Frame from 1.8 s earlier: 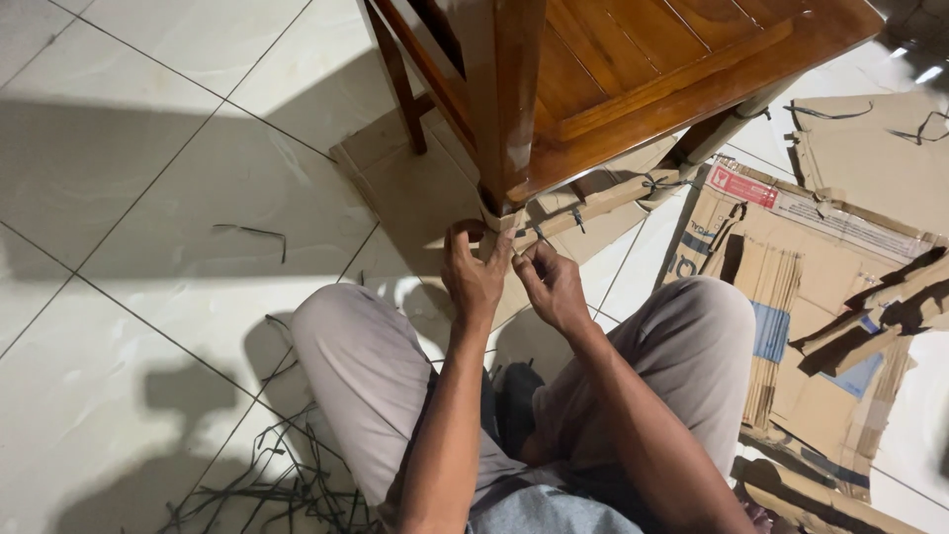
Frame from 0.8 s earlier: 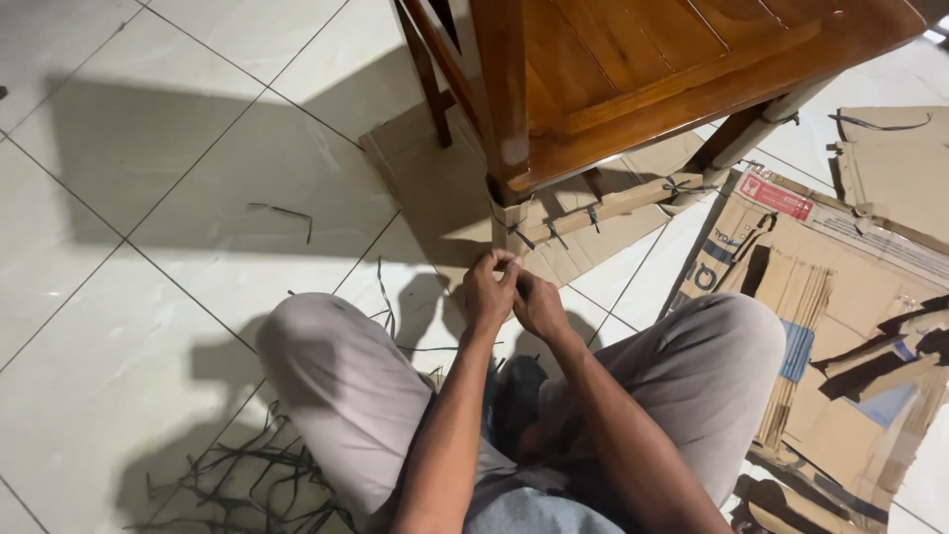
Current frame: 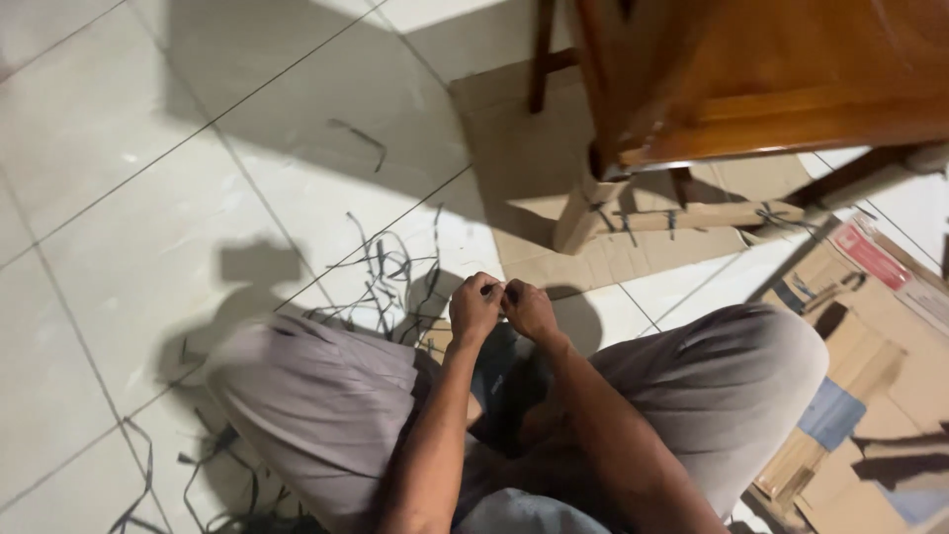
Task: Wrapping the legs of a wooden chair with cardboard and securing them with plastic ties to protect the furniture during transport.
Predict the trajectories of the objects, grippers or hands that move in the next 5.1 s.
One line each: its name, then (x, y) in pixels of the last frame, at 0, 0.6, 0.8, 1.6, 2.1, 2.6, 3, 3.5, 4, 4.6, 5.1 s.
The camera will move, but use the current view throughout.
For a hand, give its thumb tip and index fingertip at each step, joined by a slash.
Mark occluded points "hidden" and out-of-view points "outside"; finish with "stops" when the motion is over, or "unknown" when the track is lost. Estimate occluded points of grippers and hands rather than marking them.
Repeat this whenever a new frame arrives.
black plastic tie: hidden (455, 307) (460, 308) (472, 314) (468, 313) (466, 291) (482, 287) (500, 298) (531, 293) (614, 296) (643, 272)
left hand: (502, 286)/(496, 289) (438, 314)/(435, 308) (437, 310)/(430, 299) (452, 310)/(447, 283) (436, 313)/(432, 304) (443, 315)/(435, 304) (474, 287)/(470, 289) (504, 321)/(506, 311) (521, 306)/(521, 301) (556, 314)/(556, 316) (523, 275)/(511, 247)
right hand: (500, 293)/(507, 297) (480, 321)/(483, 317) (487, 321)/(492, 316) (488, 320)/(491, 316) (488, 321)/(494, 318) (493, 324)/(499, 322) (491, 312)/(501, 314) (506, 282)/(506, 292) (540, 267)/(542, 273) (651, 262)/(649, 265) (659, 235)/(654, 238)

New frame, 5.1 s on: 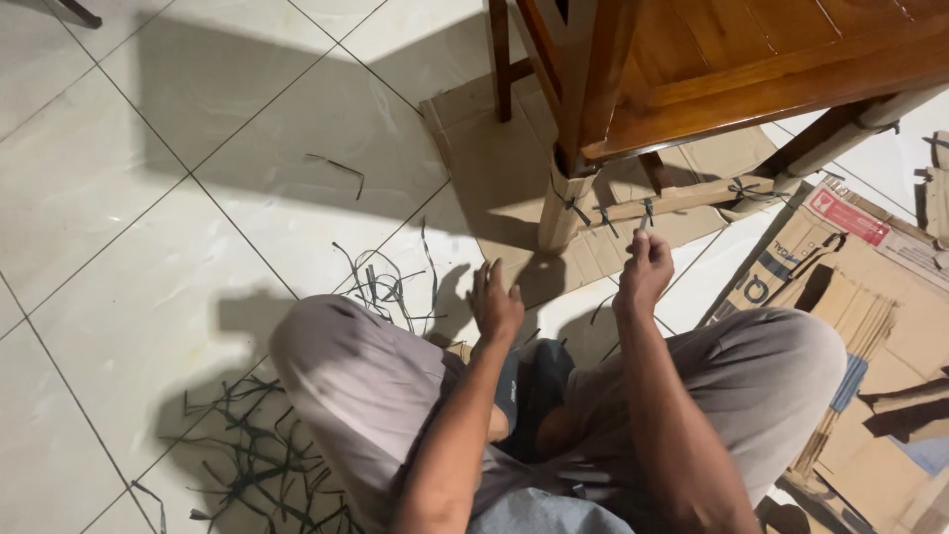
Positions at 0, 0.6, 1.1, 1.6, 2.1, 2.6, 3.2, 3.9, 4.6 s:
black plastic tie: (632, 270) (581, 218) (572, 226) (572, 231) (567, 232) (564, 246) stops
left hand: (515, 288)/(500, 261) (577, 221)/(556, 189) (578, 223)/(551, 185) (574, 237)/(559, 199) (558, 246)/(548, 219) (552, 252)/(553, 251) (562, 254)/(562, 254) (560, 262)/(561, 257) (558, 259)/(561, 250)
right hand: (642, 232)/(638, 235) (579, 207)/(581, 202) (573, 216)/(568, 206) (574, 214)/(570, 216) (586, 231)/(589, 225) (585, 251)/(586, 254) (558, 270)/(559, 273) (576, 256)/(576, 250) (572, 248)/(578, 249)

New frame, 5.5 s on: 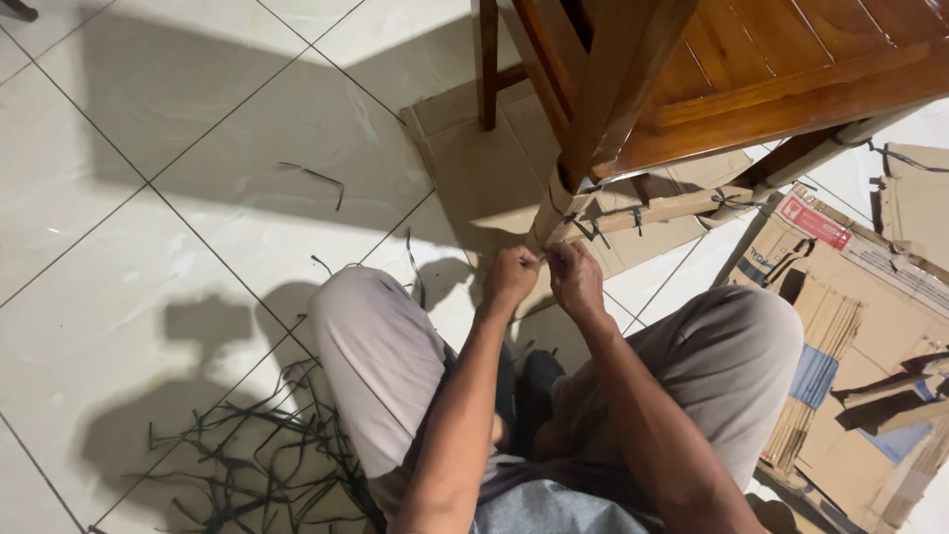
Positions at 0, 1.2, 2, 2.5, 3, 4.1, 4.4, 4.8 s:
left hand: (533, 264)/(536, 263) (542, 249)/(540, 250) (536, 252)/(531, 252) (526, 242)/(527, 249) (530, 239)/(529, 242) (524, 220)/(524, 225) (528, 242)/(527, 248) (538, 253)/(535, 252)
right hand: (548, 255)/(547, 252) (545, 253)/(547, 247) (541, 255)/(544, 256) (546, 255)/(551, 247) (568, 261)/(568, 263) (553, 273)/(546, 265) (554, 278)/(548, 272) (541, 281)/(535, 275)

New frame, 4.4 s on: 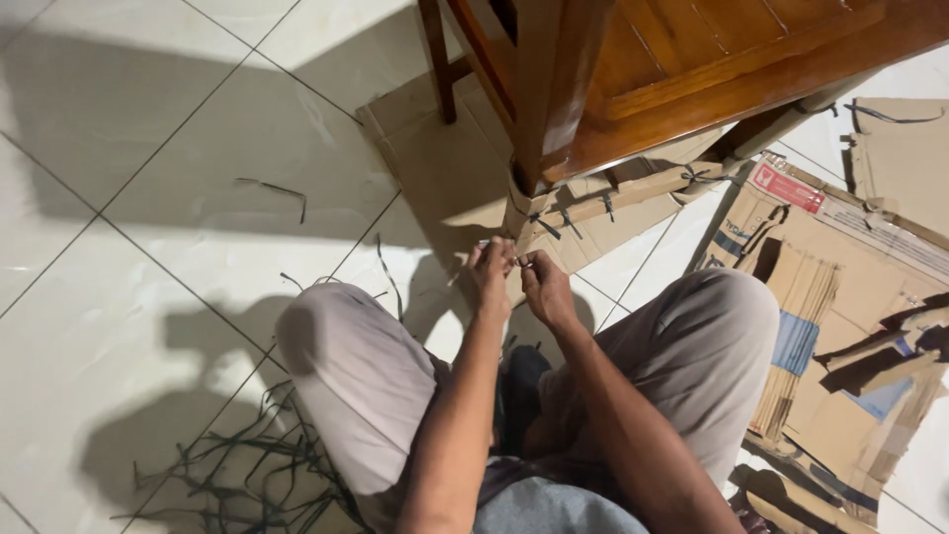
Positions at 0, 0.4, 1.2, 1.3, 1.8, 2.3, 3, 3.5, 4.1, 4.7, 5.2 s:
black plastic tie: (515, 258) (514, 257) (510, 246) (509, 245) (510, 247) (508, 244) (505, 234) stops
left hand: (497, 238)/(497, 244) (509, 248)/(506, 247) (504, 256)/(504, 247) (504, 256)/(505, 248) (506, 260)/(508, 250) (502, 257)/(504, 250) (489, 235)/(497, 239) (504, 228)/(504, 232) (505, 229)/(504, 232) (502, 236)/(500, 236) (507, 237)/(508, 235)
right hand: (527, 273)/(521, 266) (514, 276)/(508, 271) (511, 246)/(516, 253) (508, 245)/(514, 253) (515, 236)/(517, 247) stops

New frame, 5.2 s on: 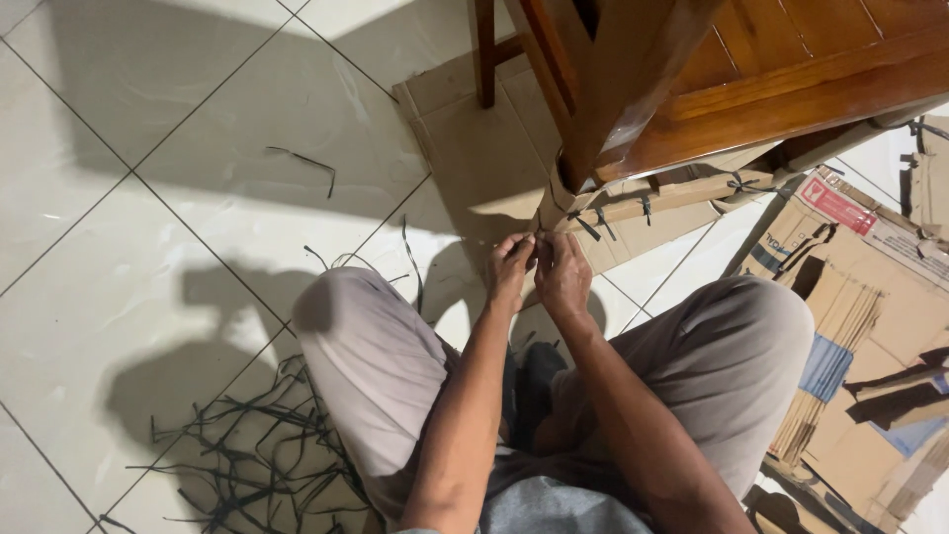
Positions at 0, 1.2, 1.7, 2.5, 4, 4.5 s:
black plastic tie: hidden hidden hidden hidden (529, 290) (551, 290)
left hand: (533, 238)/(533, 236) (539, 219)/(537, 225) (539, 216)/(539, 218) (514, 253)/(513, 253) (536, 305)/(531, 290) (530, 309)/(528, 300)
right hand: (539, 244)/(542, 243) (556, 250)/(556, 253) (549, 250)/(554, 257) (534, 288)/(538, 291) (531, 267)/(532, 272) (570, 266)/(572, 267)

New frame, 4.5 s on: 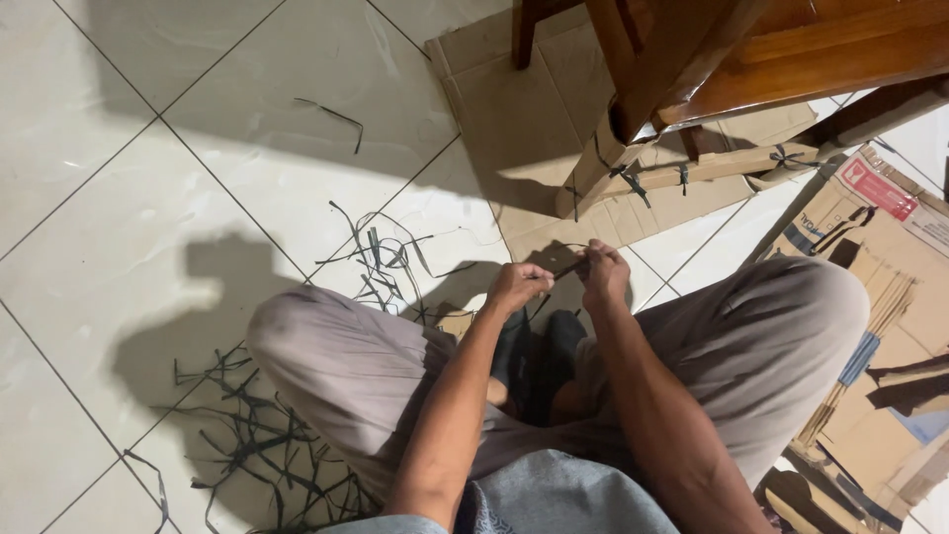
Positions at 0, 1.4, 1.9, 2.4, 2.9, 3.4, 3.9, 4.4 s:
black plastic tie: (571, 267) (585, 231) (580, 235) (576, 225) (575, 222) (578, 234) (576, 246) (572, 252)
left hand: (549, 285)/(547, 277) (571, 156)/(583, 165) (557, 183)/(579, 171) (561, 206)/(568, 189) (551, 205)/(546, 204) (559, 226)/(557, 226) (573, 245)/(567, 239) (576, 252)/(572, 247)
right hand: (593, 244)/(595, 244) (590, 205)/(590, 203) (589, 210)/(586, 213) (588, 205)/(588, 210) (594, 210)/(596, 215) (597, 237)/(593, 241) (584, 258)/(582, 258) (567, 269)/(569, 266)

